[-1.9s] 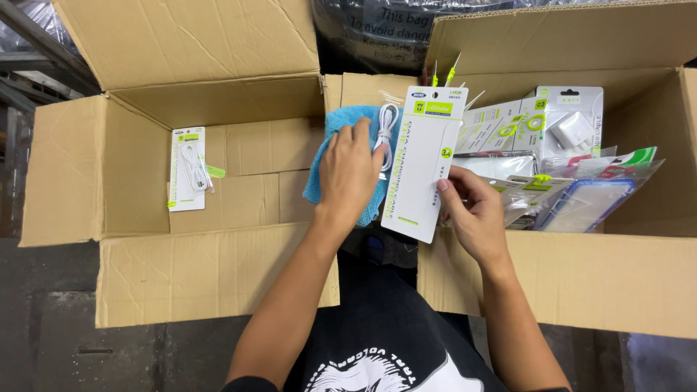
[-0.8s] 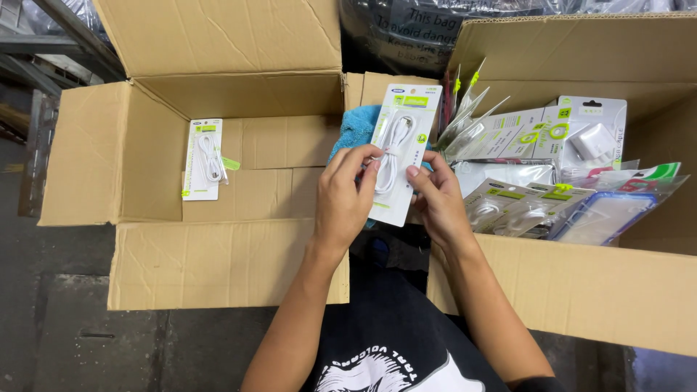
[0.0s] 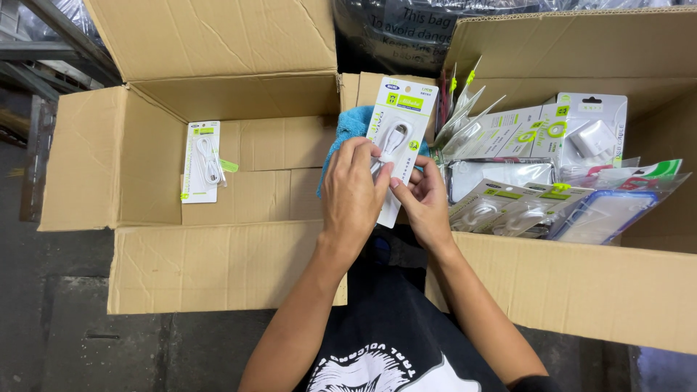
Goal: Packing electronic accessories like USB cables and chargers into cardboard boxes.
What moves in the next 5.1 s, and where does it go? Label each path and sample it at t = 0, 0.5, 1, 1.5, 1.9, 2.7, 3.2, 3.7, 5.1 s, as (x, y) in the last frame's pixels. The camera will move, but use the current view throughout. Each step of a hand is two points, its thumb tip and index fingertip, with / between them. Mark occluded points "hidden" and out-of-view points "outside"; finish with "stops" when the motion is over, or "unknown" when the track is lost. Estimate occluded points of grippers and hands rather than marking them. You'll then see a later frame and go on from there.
white and green backing card: (396, 150) (395, 152) (397, 153) (397, 152) (396, 152) (406, 154) (402, 157) (400, 160) (391, 198)
white cable in clear blister: (390, 152) (388, 155) (393, 162) (388, 159) (388, 160) (389, 154) (379, 153) (365, 150) (343, 95)
left hand: (390, 166)/(374, 153) (390, 167)/(373, 153) (391, 165)/(385, 159) (384, 164)/(378, 152) (388, 164)/(365, 130) (398, 169)/(381, 143) (379, 165)/(369, 148) (357, 141)/(361, 141) (332, 105)/(342, 86)
right hand: (393, 180)/(402, 158) (393, 180)/(403, 159) (401, 178)/(406, 159) (399, 177)/(405, 158) (399, 177)/(407, 155) (397, 182)/(411, 157) (395, 188)/(411, 160) (403, 183)/(412, 158) (435, 189)/(402, 184)

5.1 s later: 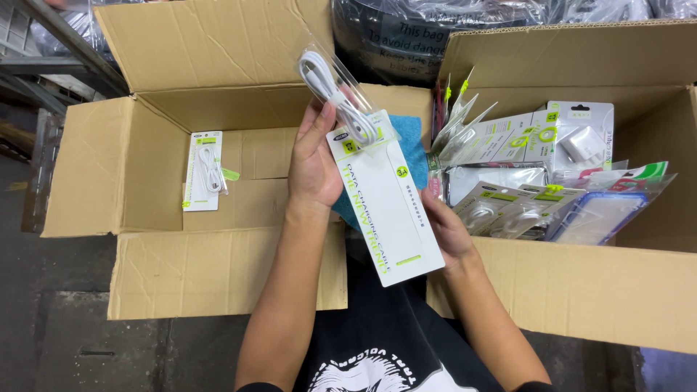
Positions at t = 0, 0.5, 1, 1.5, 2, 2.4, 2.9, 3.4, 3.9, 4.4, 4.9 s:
white and green backing card: (386, 199) (406, 205) (415, 202) (411, 197) (410, 192) (407, 177) (405, 169) (408, 163) (401, 146) (392, 124) (399, 115)
white cable in clear blister: (338, 98) (354, 112) (351, 110) (346, 110) (359, 110) (359, 105) (370, 115) (375, 113) (385, 128) (391, 132) (400, 129)
left hand: (327, 107)/(337, 91) (343, 122)/(346, 103) (344, 122)/(333, 86) (343, 122)/(323, 85) (356, 120)/(341, 86) (359, 115)/(347, 82) (369, 123)/(363, 100) (374, 118)/(350, 81) (383, 131)/(364, 97) (385, 138)/(365, 98) (386, 128)/(358, 84)
right hand: (428, 190)/(396, 186) (447, 199)/(376, 201) (461, 194)/(388, 200) (451, 195)/(384, 200) (448, 179)/(381, 191) (446, 160)/(377, 169) (440, 151)/(376, 164) (442, 143)/(380, 158) (427, 123)/(374, 135) (415, 107)/(376, 110) (428, 103)/(384, 103)

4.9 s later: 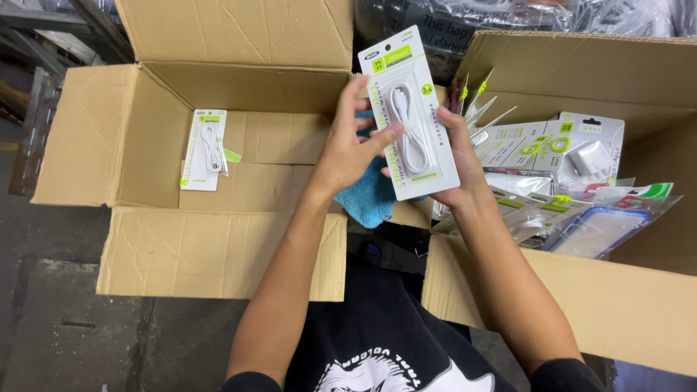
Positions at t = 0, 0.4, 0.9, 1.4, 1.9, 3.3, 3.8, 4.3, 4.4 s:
white and green backing card: (408, 114) (424, 126) (459, 166) (482, 192) (480, 204) (449, 207) stops
white cable in clear blister: (408, 128) (431, 156) (457, 187) (475, 207) (472, 218) (445, 213) stops
blue microfiber cloth: (368, 185) (368, 185) (368, 185) (368, 185) (368, 185) (362, 145) (375, 138) stops
left hand: (397, 128)/(372, 80) (389, 95)/(393, 94) (437, 145)/(439, 135) (474, 179)/(477, 163) (459, 188)/(453, 180) (343, 147)/(334, 134) (257, 143)/(253, 137) (223, 162)/(200, 150) (230, 158)/(208, 149)
right hand: (443, 106)/(397, 102) (474, 138)/(440, 142) (510, 215)/(503, 177) (553, 192)/(532, 181) (508, 192)/(507, 165) (373, 130)/(383, 99) (273, 127)/(273, 99) (225, 164)/(237, 155) (229, 165)/(240, 154)

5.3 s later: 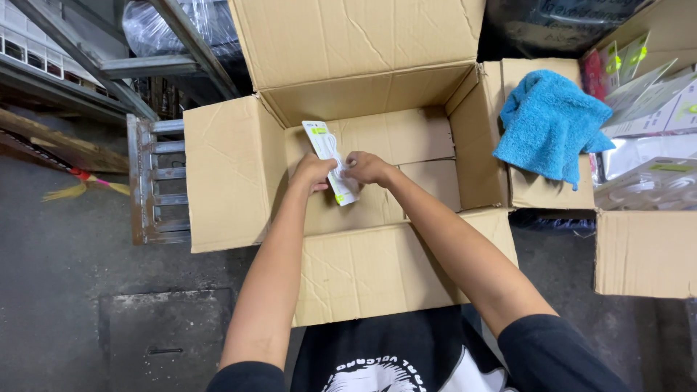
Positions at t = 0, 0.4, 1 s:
packaged white USB cable: (330, 163) (353, 159) (452, 134)
left hand: (337, 164)/(335, 162) (350, 159)/(342, 155) (437, 143)/(435, 130)
right hand: (342, 177)/(348, 166) (359, 170)/(370, 153) (458, 141)/(465, 131)

